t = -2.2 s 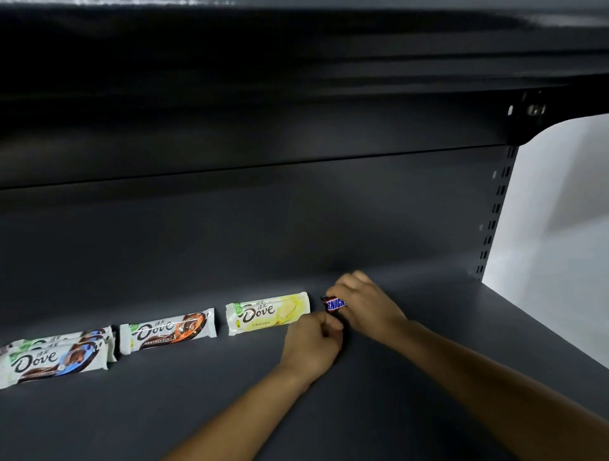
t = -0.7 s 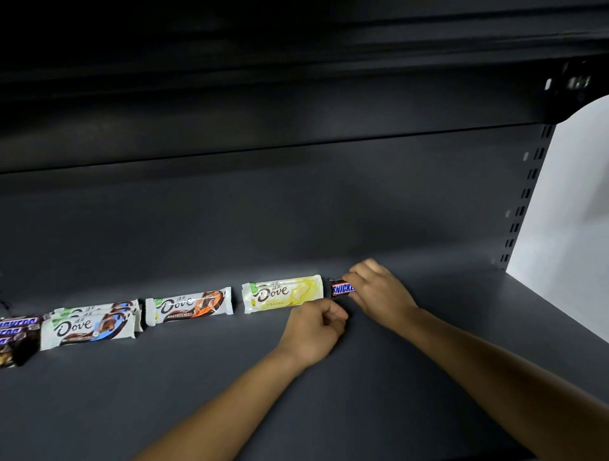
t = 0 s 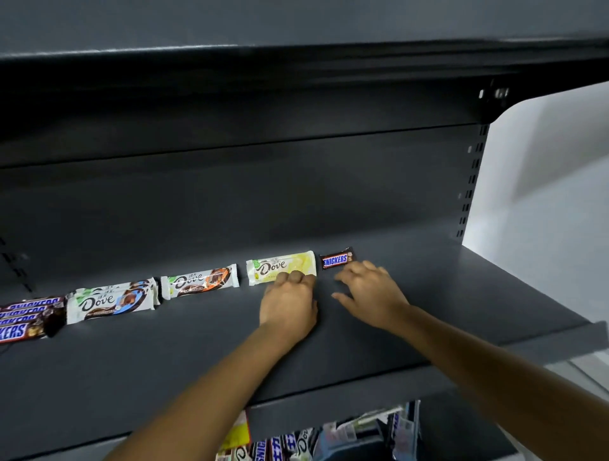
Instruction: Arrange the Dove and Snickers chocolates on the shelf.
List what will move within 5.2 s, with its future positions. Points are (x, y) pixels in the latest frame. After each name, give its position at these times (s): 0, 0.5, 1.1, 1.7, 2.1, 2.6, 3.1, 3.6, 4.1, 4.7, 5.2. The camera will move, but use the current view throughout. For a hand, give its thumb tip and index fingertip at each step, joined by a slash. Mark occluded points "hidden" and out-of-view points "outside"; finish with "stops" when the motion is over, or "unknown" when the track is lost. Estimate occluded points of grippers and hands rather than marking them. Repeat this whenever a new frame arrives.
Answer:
light blue and pink Dove bar: (403, 435) (403, 435) (403, 435) (403, 435) (411, 437) (415, 411) (415, 457) outside (219, 324) (133, 313) (105, 334)
medium Snickers bar: hidden hidden hidden hidden hidden (400, 427) outside outside (189, 359) (102, 339) (58, 357)
left hand: (316, 294)/(312, 274) (326, 397)/(324, 369) outside (402, 435)/(390, 430) (399, 437)/(398, 428) (397, 444)/(387, 421) outside/(367, 455) outside (171, 380)/(184, 339) (84, 361)/(90, 306) (50, 373)/(54, 303)
right hand: (332, 291)/(335, 272) (343, 399)/(348, 383) (441, 459)/(439, 458) (424, 435)/(428, 449) (408, 443)/(410, 430) (412, 433)/(422, 410) outside/(428, 452) outside (241, 351)/(229, 310) (159, 306)/(134, 313) (121, 322)/(108, 332)

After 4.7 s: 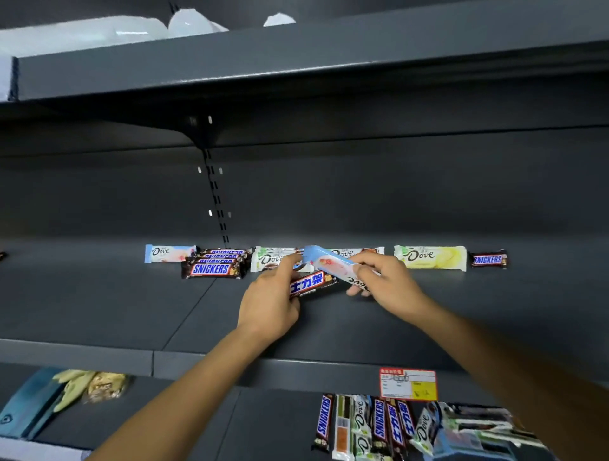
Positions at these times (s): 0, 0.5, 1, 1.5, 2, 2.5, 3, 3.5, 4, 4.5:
light blue and pink Dove bar: (338, 267) (309, 280) (308, 286) (300, 282) (273, 257) (194, 251) (169, 255) (174, 256) (166, 256) (166, 256)
medium Snickers bar: (310, 283) (279, 290) (276, 297) (282, 303) (283, 305) (240, 296) (200, 288) (197, 285) (205, 272) (285, 276)
left hand: (291, 298)/(299, 256) (264, 301)/(276, 249) (265, 303)/(277, 264) (265, 305)/(287, 283) (267, 273)/(266, 256) (183, 263)/(183, 242) (151, 257)/(161, 247) (164, 258)/(171, 245) (200, 269)/(206, 250) (282, 294)/(282, 284)
right hand: (355, 266)/(341, 267) (317, 274)/(310, 279) (311, 287)/(295, 246) (306, 274)/(308, 248) (282, 267)/(283, 231) (234, 289)/(227, 277) (192, 258)/(186, 257) (191, 255)/(187, 254) (215, 242)/(205, 242) (298, 252)/(281, 246)

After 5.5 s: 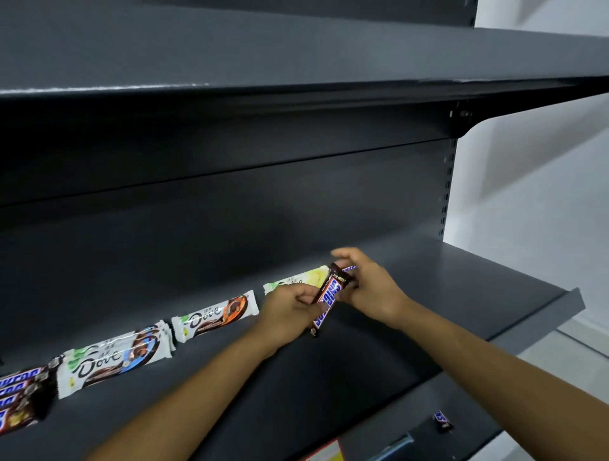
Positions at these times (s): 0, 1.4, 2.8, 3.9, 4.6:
medium Snickers bar: (328, 299) (374, 280) (350, 280) (385, 256) (388, 255)
left hand: (325, 305)/(327, 297) (362, 282)/(359, 294) (343, 290)/(338, 294) (373, 274)/(368, 261) (369, 274)/(363, 263)
right hand: (337, 295)/(330, 255) (376, 286)/(363, 270) (359, 285)/(348, 271) (393, 259)/(384, 252) (396, 261)/(385, 247)

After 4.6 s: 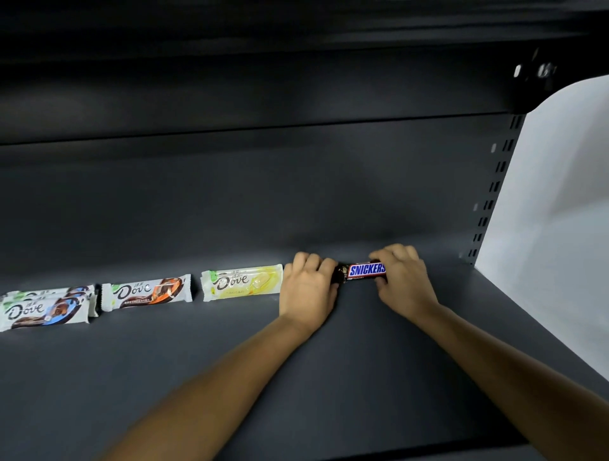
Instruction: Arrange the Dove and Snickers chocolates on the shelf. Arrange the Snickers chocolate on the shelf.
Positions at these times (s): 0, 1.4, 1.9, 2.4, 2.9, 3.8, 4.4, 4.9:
large Snickers bar: hidden outside outside outside outside outside outside (2, 373)
large Snickers bar: hidden outside outside outside outside outside outside (125, 360)
left hand: (333, 289)/(330, 273) outside outside outside outside outside outside (4, 393)/(22, 352)
right hand: (381, 279)/(372, 258) outside outside outside outside/(251, 460) outside outside (136, 374)/(153, 329)

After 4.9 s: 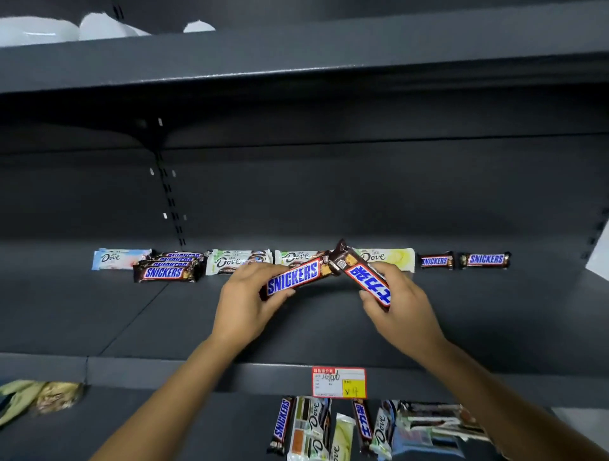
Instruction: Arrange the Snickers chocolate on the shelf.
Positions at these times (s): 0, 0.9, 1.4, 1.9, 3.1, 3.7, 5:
large Snickers bar: (297, 276) (156, 277) (161, 277) (155, 278) stops
large Snickers bar: (365, 278) (200, 256) (185, 264) (167, 257) (141, 248) (143, 272) (147, 283)
left hand: (292, 289)/(287, 271) (148, 288)/(155, 270) (154, 290)/(158, 271) (152, 285)/(160, 263) (140, 250)/(138, 238) (152, 288)/(162, 271) (132, 290)/(128, 274)
right hand: (361, 292)/(369, 266) (209, 269)/(212, 248) (191, 275)/(199, 254) (176, 263)/(179, 252) (151, 266)/(160, 258) (161, 272)/(150, 249) (168, 281)/(174, 263)

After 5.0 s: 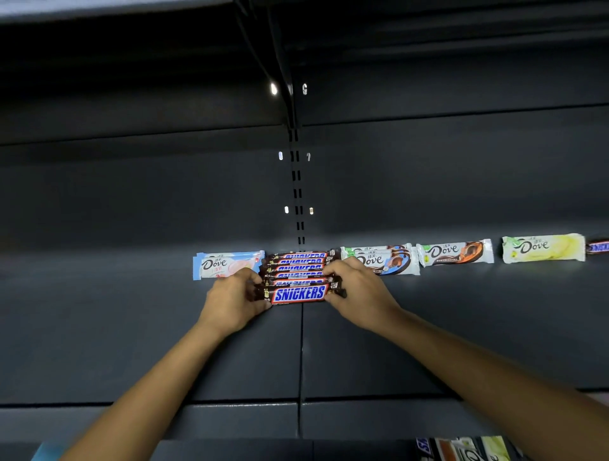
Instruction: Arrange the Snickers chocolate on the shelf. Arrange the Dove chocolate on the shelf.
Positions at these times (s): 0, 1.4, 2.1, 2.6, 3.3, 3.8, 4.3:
white and blue Dove bar: hidden (530, 459) (459, 406) (472, 422) outside (595, 386) (407, 278)
yellow Dove bar: hidden outside (497, 446) (512, 457) outside outside (484, 334)
left hand: (270, 304)/(260, 285) outside (479, 430)/(444, 405) (475, 448)/(460, 427) outside (584, 451)/(572, 379) (387, 295)/(395, 262)
right hand: (324, 291)/(322, 268) outside outside/(516, 448) outside outside outside (539, 358)/(499, 310)

